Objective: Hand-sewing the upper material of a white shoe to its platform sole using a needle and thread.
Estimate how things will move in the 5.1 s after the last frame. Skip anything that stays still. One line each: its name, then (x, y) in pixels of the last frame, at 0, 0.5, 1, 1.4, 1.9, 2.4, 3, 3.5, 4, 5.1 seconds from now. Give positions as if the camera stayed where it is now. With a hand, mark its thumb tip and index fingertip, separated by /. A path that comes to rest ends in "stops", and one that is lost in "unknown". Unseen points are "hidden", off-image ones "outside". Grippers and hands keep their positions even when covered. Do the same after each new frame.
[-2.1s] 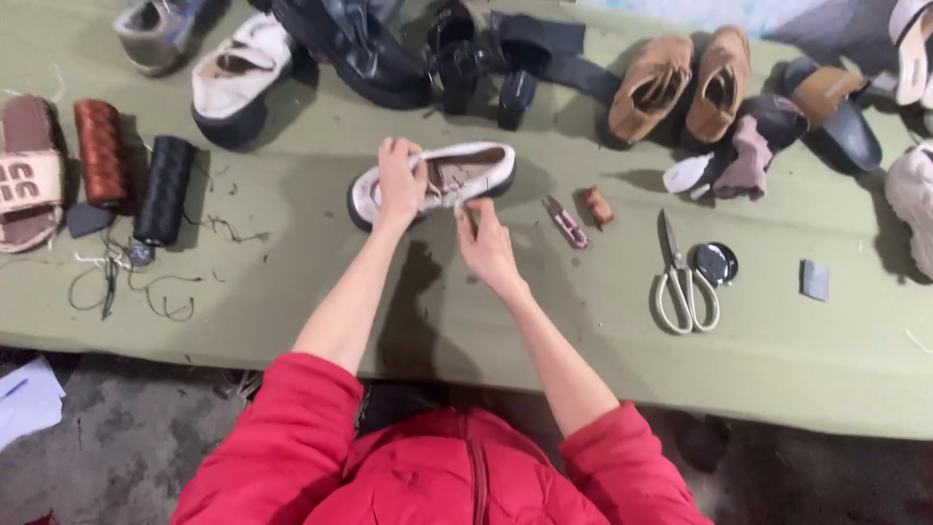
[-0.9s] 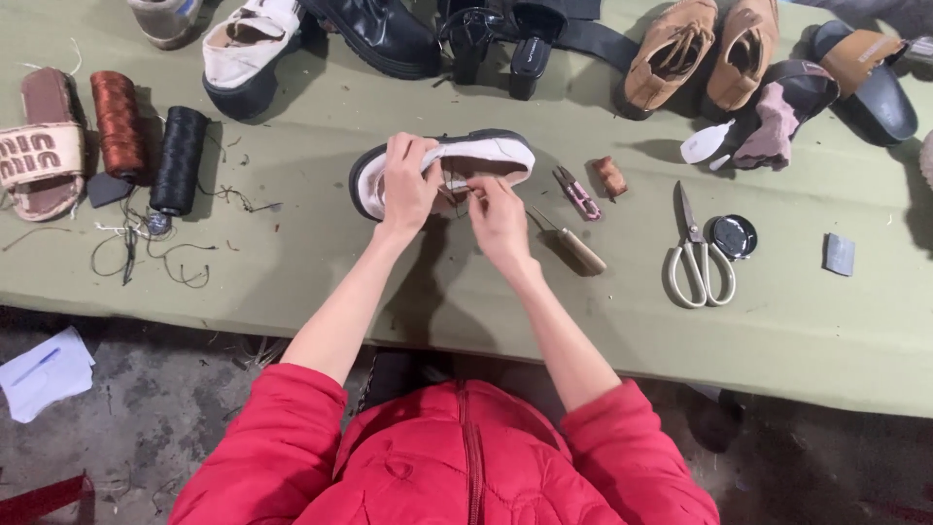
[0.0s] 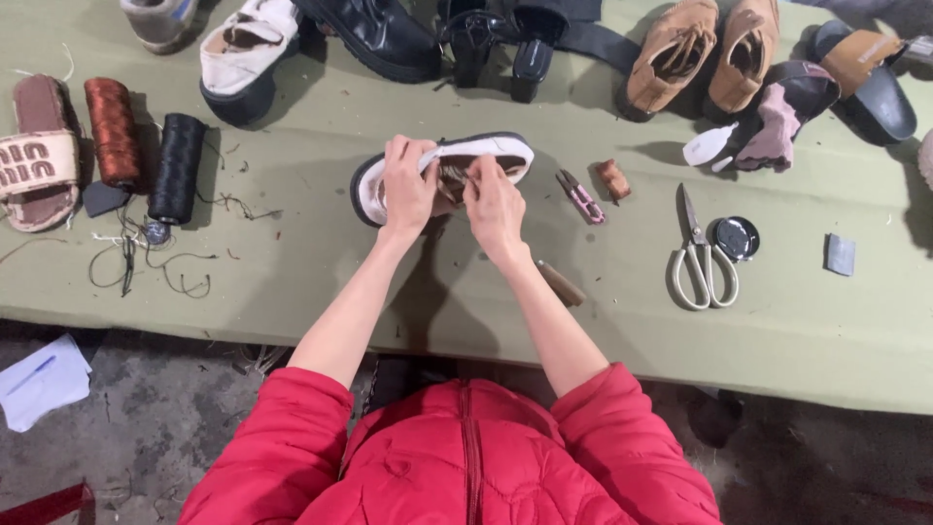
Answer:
white loafer with black platform sole: (443, 175) (440, 175) (442, 176) (444, 178) (446, 177) (445, 179) (443, 176) (444, 177) (449, 181) (452, 195)
dark sewing thread: (459, 181) (458, 181) (457, 180) (464, 185) (465, 189) (465, 187) (455, 206) (462, 204) hidden (460, 153)
left hand: (436, 162)/(433, 152) (436, 160)/(431, 152) (437, 162)/(435, 156) (438, 164)/(437, 157) (440, 165)/(438, 159) (440, 168)/(439, 160) (437, 161)/(434, 155) (441, 161)/(436, 154) (448, 176)/(446, 168) (457, 154)/(456, 156)
right hand: (471, 184)/(474, 175) (455, 169)/(454, 165) (459, 186)/(461, 176) (472, 182)/(477, 177) (454, 188)/(462, 179) (461, 185)/(468, 183) (467, 180)/(462, 174) (462, 178)/(456, 174) (462, 197)/(466, 193) (463, 214)/(469, 212)

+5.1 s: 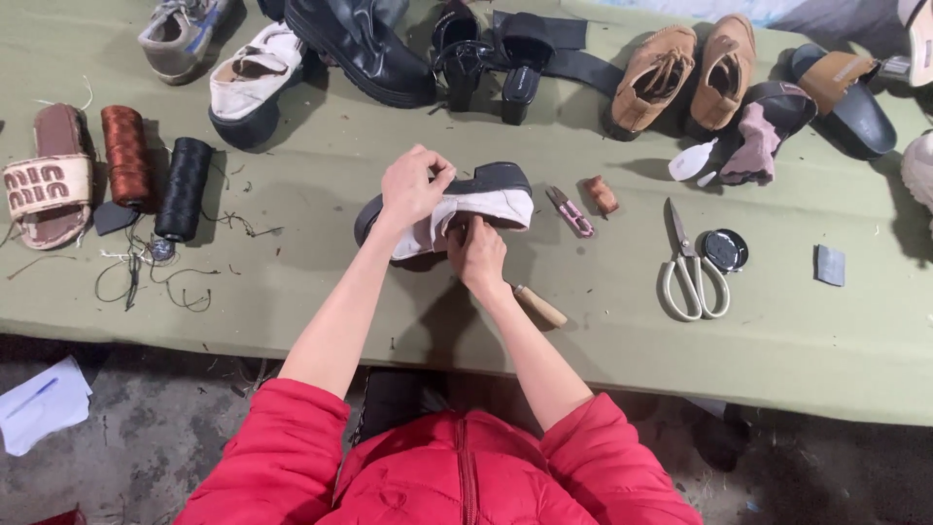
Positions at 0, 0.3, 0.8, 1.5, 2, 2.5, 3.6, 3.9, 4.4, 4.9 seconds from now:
dark sewing thread: (453, 175) (452, 172) (443, 167) (432, 182) (422, 177) (408, 159) (430, 156) (425, 151) (388, 148) (380, 152)
left hand: (451, 175)/(449, 177) (444, 163)/(443, 168) (418, 155)/(427, 161) (397, 160)/(396, 145) (401, 164)/(401, 146) (354, 144)/(355, 130) (426, 162)/(427, 163) (411, 144)/(413, 151) (334, 130)/(338, 133) (313, 130)/(316, 156)
right hand: (458, 233)/(464, 231) (457, 234)/(469, 233) (457, 237)/(470, 231) (463, 243)/(474, 240) (434, 195)/(434, 173) (441, 174)/(438, 173) (437, 161)/(437, 163) (438, 161)/(439, 164) (437, 161)/(437, 165) (437, 162)/(440, 156)

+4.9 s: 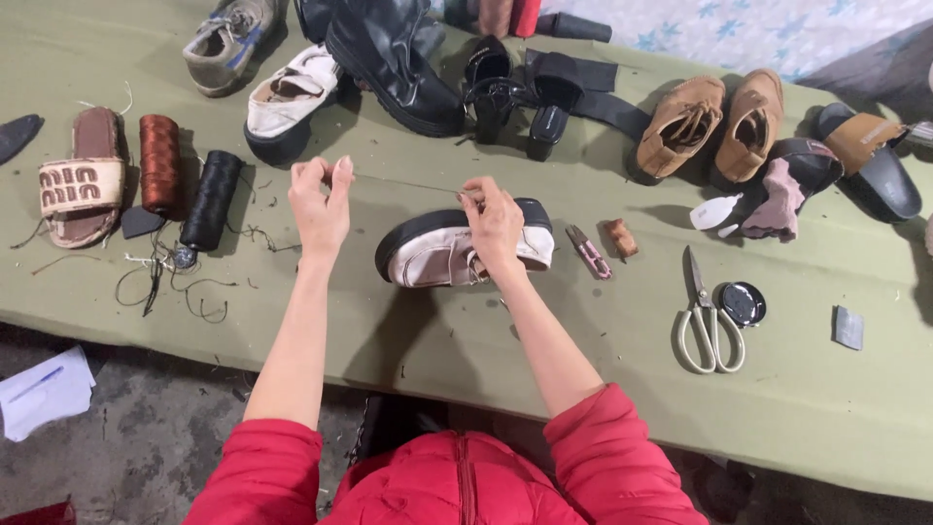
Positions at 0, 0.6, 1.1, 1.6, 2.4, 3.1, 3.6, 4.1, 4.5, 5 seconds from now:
dark sewing thread: (408, 184) (424, 193) (466, 193) (465, 192) (466, 203) (472, 206) stops
left hand: (346, 160)/(346, 183) (299, 130)/(310, 162) (455, 190)/(450, 155) (454, 197)/(465, 188) (458, 193)/(459, 197) (452, 185)/(450, 194) (451, 189)/(448, 195) (457, 194)/(454, 202) (456, 189)/(451, 201) (464, 180)/(460, 201)
right hand: (463, 196)/(466, 191) (457, 195)/(470, 199) (463, 192)/(476, 197) (465, 194)/(478, 197) (468, 207)/(476, 209) (518, 254)/(511, 256) (488, 256)/(496, 254) (490, 264)/(494, 266) (494, 264)/(502, 268) (490, 266)/(494, 267)

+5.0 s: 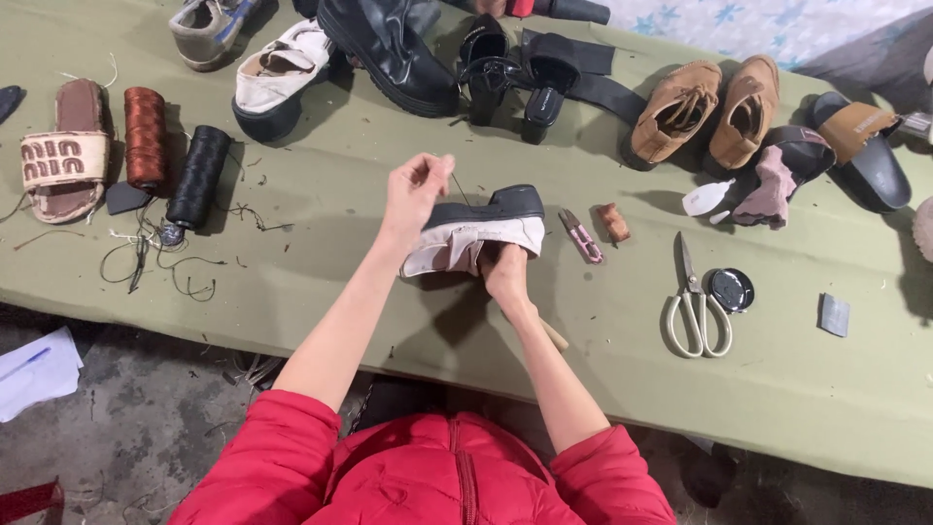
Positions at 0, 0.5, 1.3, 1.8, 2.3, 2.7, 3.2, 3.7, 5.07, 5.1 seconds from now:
white loafer with black platform sole: (459, 235) (459, 234) (455, 232) (452, 219) (446, 211) (441, 209) (437, 209) (443, 214) (450, 217) (451, 217)
dark sewing thread: (461, 190) (432, 169) (384, 171) (334, 166) (404, 193) (459, 214) (440, 195) (461, 205) (469, 212) (470, 213)
left hand: (455, 159)/(450, 180) (399, 118)/(397, 140) (311, 123)/(321, 153) (246, 130)/(260, 152) (461, 212)/(443, 183) (432, 202)/(424, 185) (429, 201)/(422, 187) (437, 203)/(436, 199) (445, 209)/(446, 211) (445, 209)/(446, 211)
right hand: (480, 248)/(484, 249) (490, 259)/(489, 263) (494, 259)/(495, 262) (489, 240)/(492, 240) (478, 217)/(478, 216) (478, 204)/(476, 204) (442, 194)/(456, 193) (462, 204)/(478, 206) (474, 211)/(486, 217) (474, 212)/(485, 217)

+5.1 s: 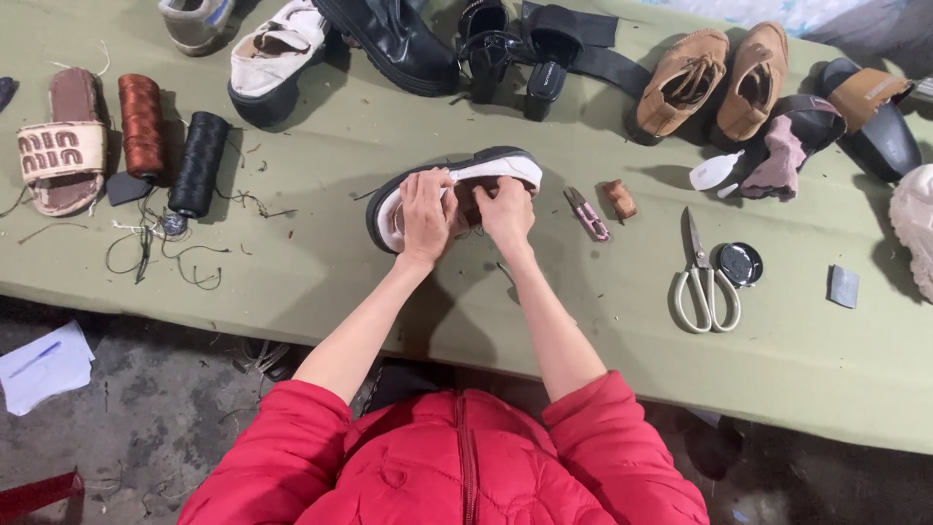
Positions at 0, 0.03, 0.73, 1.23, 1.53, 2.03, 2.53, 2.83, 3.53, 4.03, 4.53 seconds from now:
dark sewing thread: (472, 191) (473, 192) (474, 201) (471, 194) (473, 195) (470, 198) (470, 199) (469, 189) (466, 189) (480, 217) (474, 206)
right hand: (477, 190)/(490, 196) (477, 191)/(489, 196) (493, 203)/(494, 193) (469, 200)/(478, 192) (473, 197)/(481, 197) (475, 211)/(478, 206) (471, 213)/(475, 212) (473, 182)/(481, 185) (475, 186)/(485, 182) (491, 194)/(489, 206) (480, 216)/(487, 200)

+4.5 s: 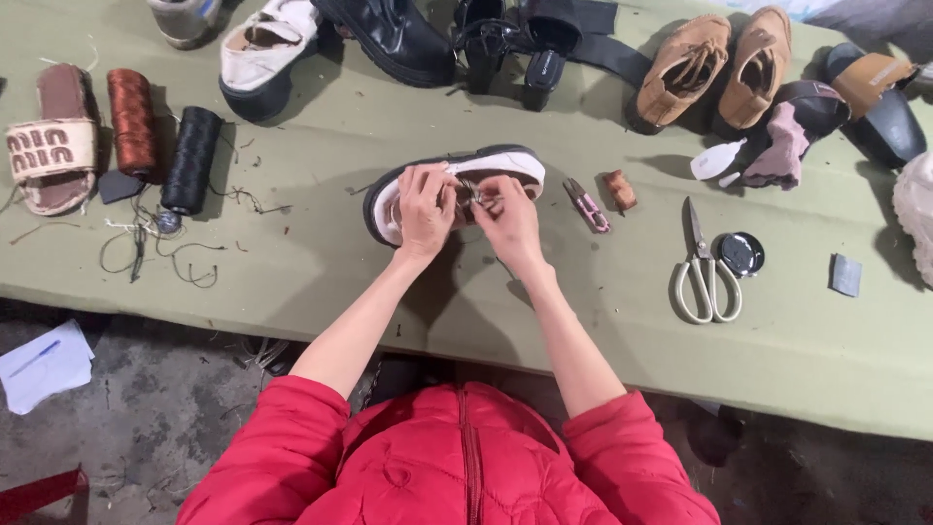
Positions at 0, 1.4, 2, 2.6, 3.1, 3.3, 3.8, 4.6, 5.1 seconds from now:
white loafer with black platform sole: (455, 191) (450, 186) (449, 185) (458, 204) (466, 214) (467, 215) (466, 214) (460, 214) (447, 212)
dark sewing thread: (471, 197) (467, 183) (459, 168) (448, 158) (477, 171) (478, 169) (467, 169) (451, 165) (461, 186)
left hand: (446, 182)/(450, 190) (440, 164)/(435, 142) (436, 150)/(446, 149) (446, 166)/(459, 148) (473, 179)/(472, 177) (473, 175)/(464, 176) (463, 169)/(458, 173) (449, 138)/(456, 136) (450, 181)/(420, 173)
right hand: (478, 207)/(485, 191) (475, 175)/(470, 175) (469, 188)/(465, 183) (481, 236)/(477, 208) (496, 251)/(492, 216) (499, 247)/(494, 220) (488, 214)/(488, 218) (485, 189)/(484, 187) (472, 175)/(469, 176)

